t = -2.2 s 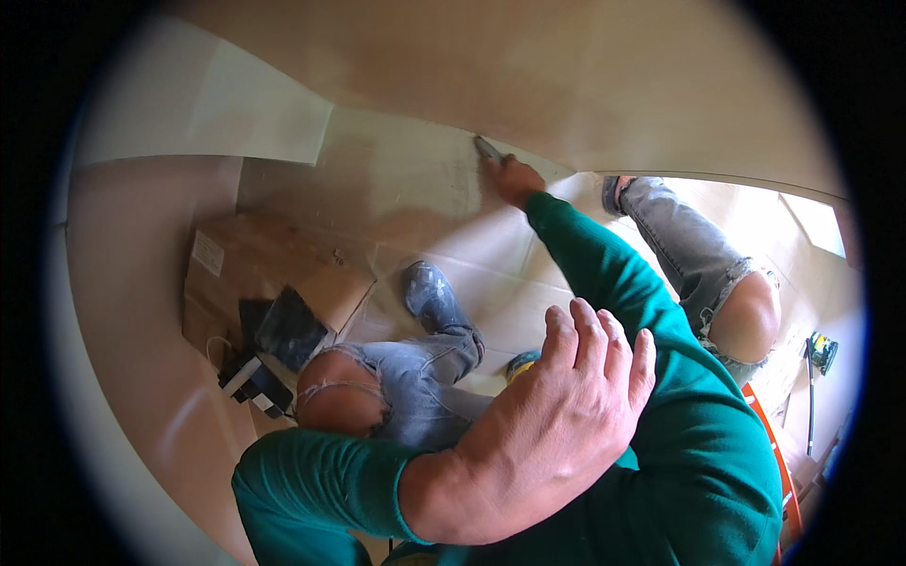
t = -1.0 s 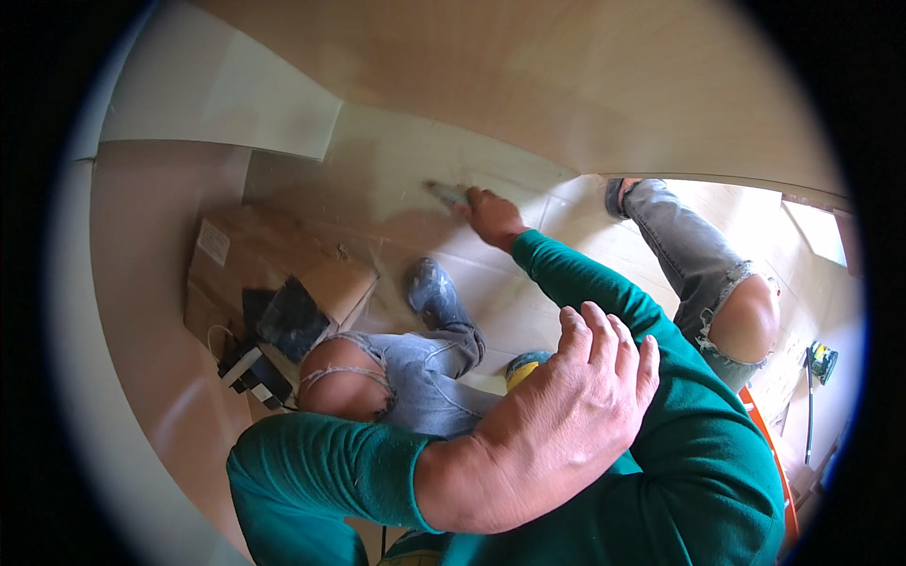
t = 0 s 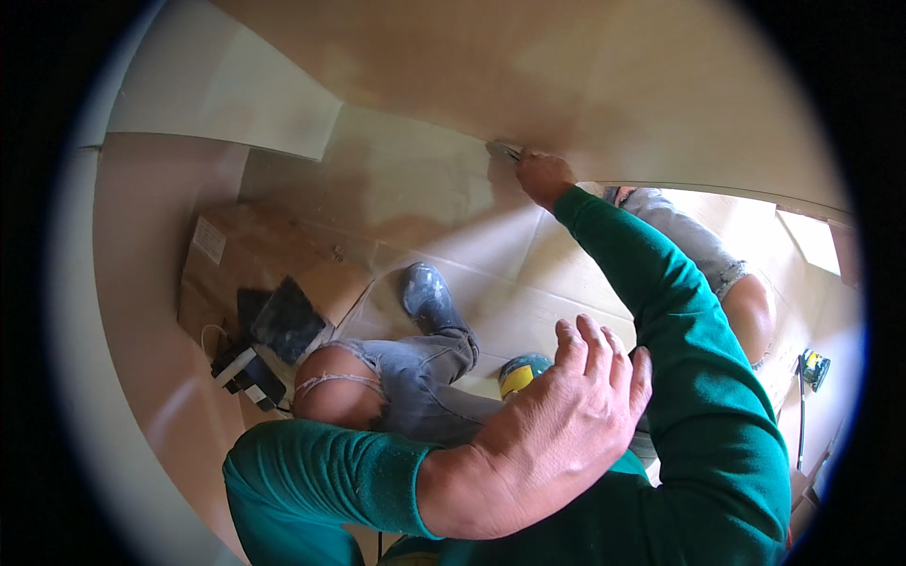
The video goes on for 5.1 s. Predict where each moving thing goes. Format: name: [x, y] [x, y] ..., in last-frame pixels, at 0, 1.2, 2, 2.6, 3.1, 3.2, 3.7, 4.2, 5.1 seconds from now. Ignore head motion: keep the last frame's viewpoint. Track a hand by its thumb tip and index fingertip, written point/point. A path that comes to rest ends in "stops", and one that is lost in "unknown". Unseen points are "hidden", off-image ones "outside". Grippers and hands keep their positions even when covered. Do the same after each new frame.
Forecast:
gray utility knife: [515, 156] [583, 192] [661, 251] [650, 253] [658, 253] [654, 248] [638, 253] [663, 232] [656, 295]
left hand: [606, 400]/[630, 342] [557, 273]/[548, 266] [475, 159]/[464, 139] [483, 161]/[471, 142] [482, 160]/[471, 140] [483, 167]/[476, 151] [565, 152]/[563, 152] [575, 155]/[566, 135] [248, 411]/[238, 400]
right hand: [526, 167]/[530, 159] [592, 200]/[569, 183] [684, 274]/[690, 262] [671, 273]/[680, 259] [678, 272]/[686, 257] [679, 269]/[686, 252] [667, 263]/[666, 245] [644, 236]/[652, 220] [685, 310]/[685, 280]

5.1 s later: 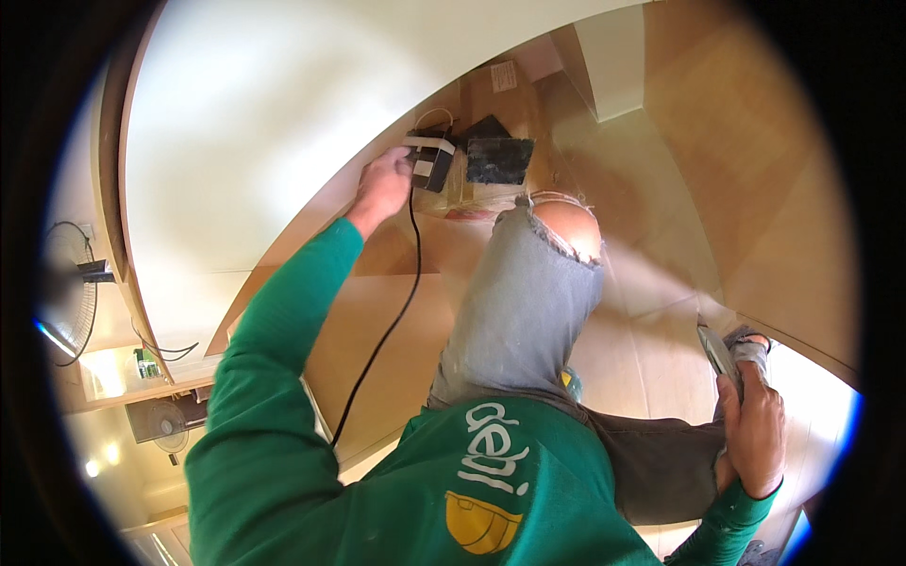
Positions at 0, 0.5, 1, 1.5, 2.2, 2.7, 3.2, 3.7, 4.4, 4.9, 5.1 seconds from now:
gray utility knife: [719, 358] [647, 199] [553, 143] [561, 195] [665, 179] [647, 228] [649, 221] [743, 211] [794, 397] stops
paintbrush with orange handle: [280, 427] [280, 427] [280, 427] [280, 427] [280, 427] [294, 415] [211, 402] [633, 206] [740, 375] stops
black corded work light: [430, 158] [428, 225] [428, 225] [428, 225] [428, 225] [428, 225] [428, 225] [428, 225] [436, 234] [430, 231] [428, 229]
cardboard box: [484, 144] [484, 176] [494, 187] [483, 198] [471, 196] stops
left hand: [407, 162]/[405, 154] [404, 187]/[421, 188] [422, 211]/[439, 212] [421, 273]/[430, 270] [256, 341]/[258, 351] [306, 426]/[280, 411] [215, 434]/[204, 419] [609, 258]/[604, 220] [434, 206]/[384, 198] [451, 230]/[390, 210] [446, 230]/[389, 207]
right hand: [729, 385]/[743, 372] [631, 211]/[649, 207] [540, 143]/[549, 147] [550, 208]/[539, 214] [658, 193]/[663, 195] [647, 244]/[650, 232] [637, 234]/[650, 234] [696, 208]/[682, 212] [746, 391]/[758, 402] stops

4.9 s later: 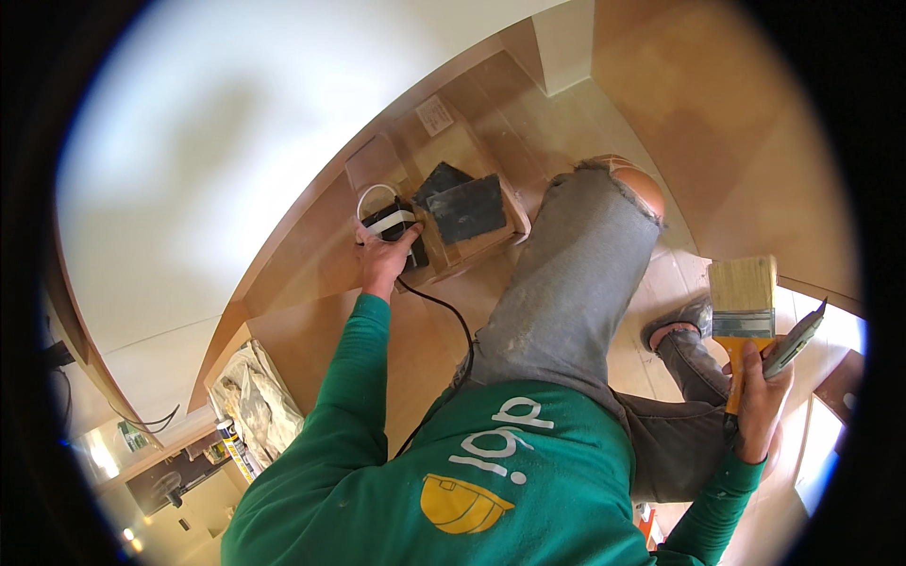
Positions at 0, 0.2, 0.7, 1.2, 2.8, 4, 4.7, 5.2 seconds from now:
gray utility knife: [794, 341] [794, 345] [787, 342] [782, 343] [749, 336] [749, 316] [752, 311] [750, 321]
paintbrush with orange handle: [743, 331] [742, 334] [741, 333] [736, 339] [618, 158] [607, 131] [606, 191] [531, 149]
black corded work light: [396, 235] [394, 233] [426, 205] [449, 211] [470, 188] stops
left hand: [418, 230]/[349, 219] [413, 231]/[348, 216] [418, 244]/[417, 162] [428, 242]/[441, 163] [624, 173]/[622, 172] [613, 150]/[618, 145] [620, 210]/[621, 212] [545, 157]/[544, 161]
right hand: [752, 343]/[759, 347] [751, 346]/[760, 351] [748, 347]/[757, 352] [744, 349]/[753, 360] [738, 347]/[749, 344] [740, 329]/[754, 331] [739, 323]/[752, 323] [739, 336]/[750, 336]

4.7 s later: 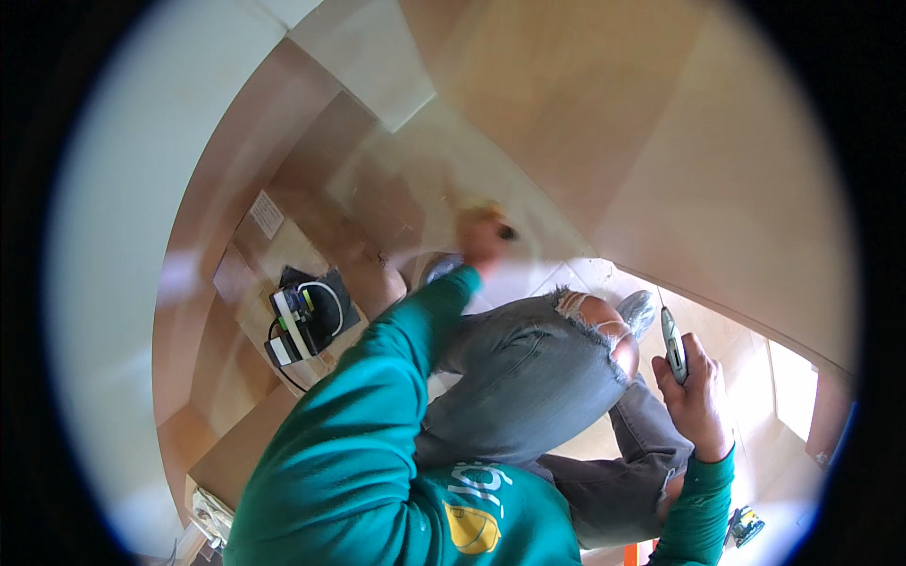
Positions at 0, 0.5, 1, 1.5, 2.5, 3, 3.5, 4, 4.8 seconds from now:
gray utility knife: [674, 347] [674, 353] [688, 362] [682, 362] [687, 358] [684, 352] [690, 360] [696, 375] [673, 353]
paintbrush with orange handle: [481, 215] [390, 190] [371, 156] [326, 156] [320, 89] [440, 176] [508, 195] [438, 107] [451, 146]
left hand: [503, 230]/[506, 230] [409, 191]/[409, 196] [394, 161]/[392, 153] [343, 128]/[339, 135] [315, 81]/[311, 77] [419, 178]/[418, 174] [488, 209]/[486, 206] [434, 124]/[430, 128] [456, 175]/[453, 176]
right hand: [659, 365]/[676, 360] [662, 374]/[677, 369] [675, 379]/[692, 382] [669, 382]/[685, 382] [678, 376]/[692, 373] [676, 372]/[691, 370] [682, 382]/[697, 379] [684, 390]/[700, 393] [667, 375]/[683, 372]

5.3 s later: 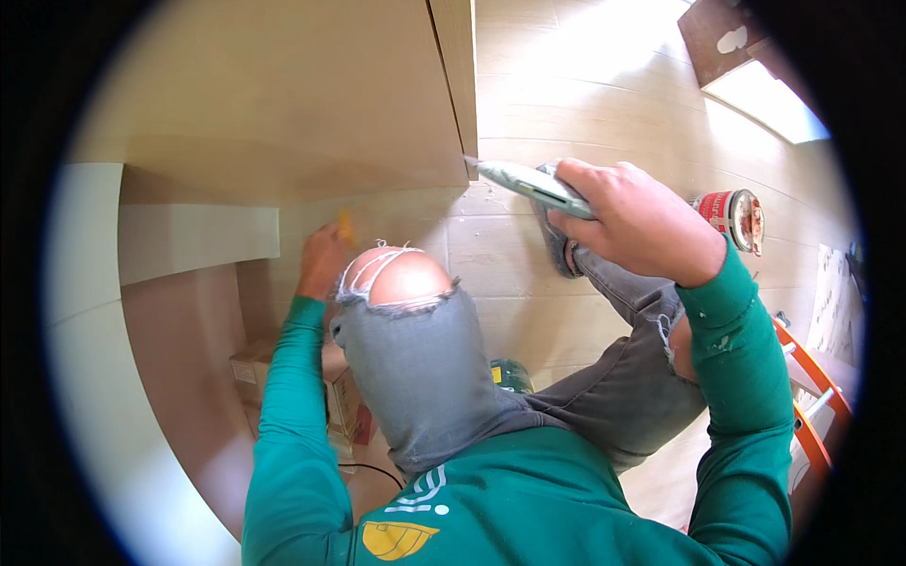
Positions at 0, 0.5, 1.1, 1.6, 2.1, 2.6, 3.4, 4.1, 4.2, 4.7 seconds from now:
gray utility knife: [535, 188] [550, 188] [538, 199] [532, 203] [468, 159] [320, 229] [521, 238] [546, 252] [538, 260] [603, 340]
paintbrush with orange handle: [347, 229] [385, 230] [389, 236] [347, 210] [495, 264] [394, 297] [368, 277] [320, 299] [365, 242] [428, 309]
left hand: [342, 232]/[343, 233] [367, 239]/[367, 237] [365, 236]/[370, 234] [306, 228]/[307, 213] [466, 198]/[431, 216] [336, 234]/[304, 206] [514, 280]/[484, 281] [522, 296]/[496, 290] [521, 299]/[494, 291] [562, 364]/[552, 354]
right hand: [568, 217]/[576, 195] [581, 217]/[588, 203] [571, 223]/[573, 207] [556, 233]/[564, 213] [503, 170]/[485, 174] [365, 298]/[357, 211] [385, 278]/[380, 277] [343, 304]/[335, 295] [391, 256]/[385, 246] [464, 305]/[456, 301]

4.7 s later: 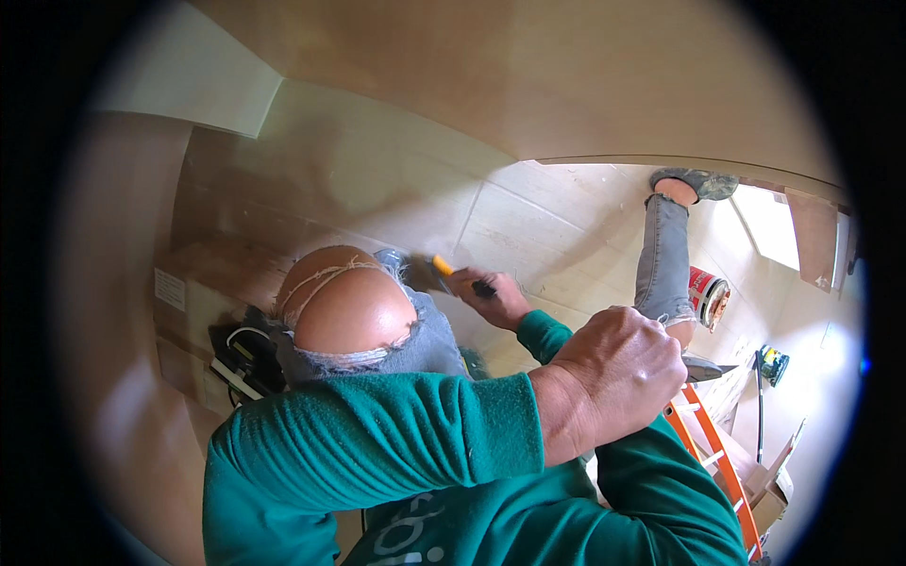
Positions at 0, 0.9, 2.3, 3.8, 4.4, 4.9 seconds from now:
gray utility knife: [694, 369] [684, 380] [626, 337] [550, 231] [530, 234] [503, 227]
paintbrush with orange handle: [440, 269] [607, 218] [562, 242] [629, 398] [658, 242] [580, 367]
left hand: [654, 379]/[645, 368] [634, 384]/[625, 373] [627, 353]/[603, 335] [566, 242]/[521, 241] [546, 249]/[505, 245] [522, 238]/[483, 237]
right hand: [480, 279]/[473, 272] [617, 244]/[610, 236] [580, 220]/[574, 214] [623, 395]/[624, 396] [651, 257]/[651, 253] [585, 370]/[583, 372]

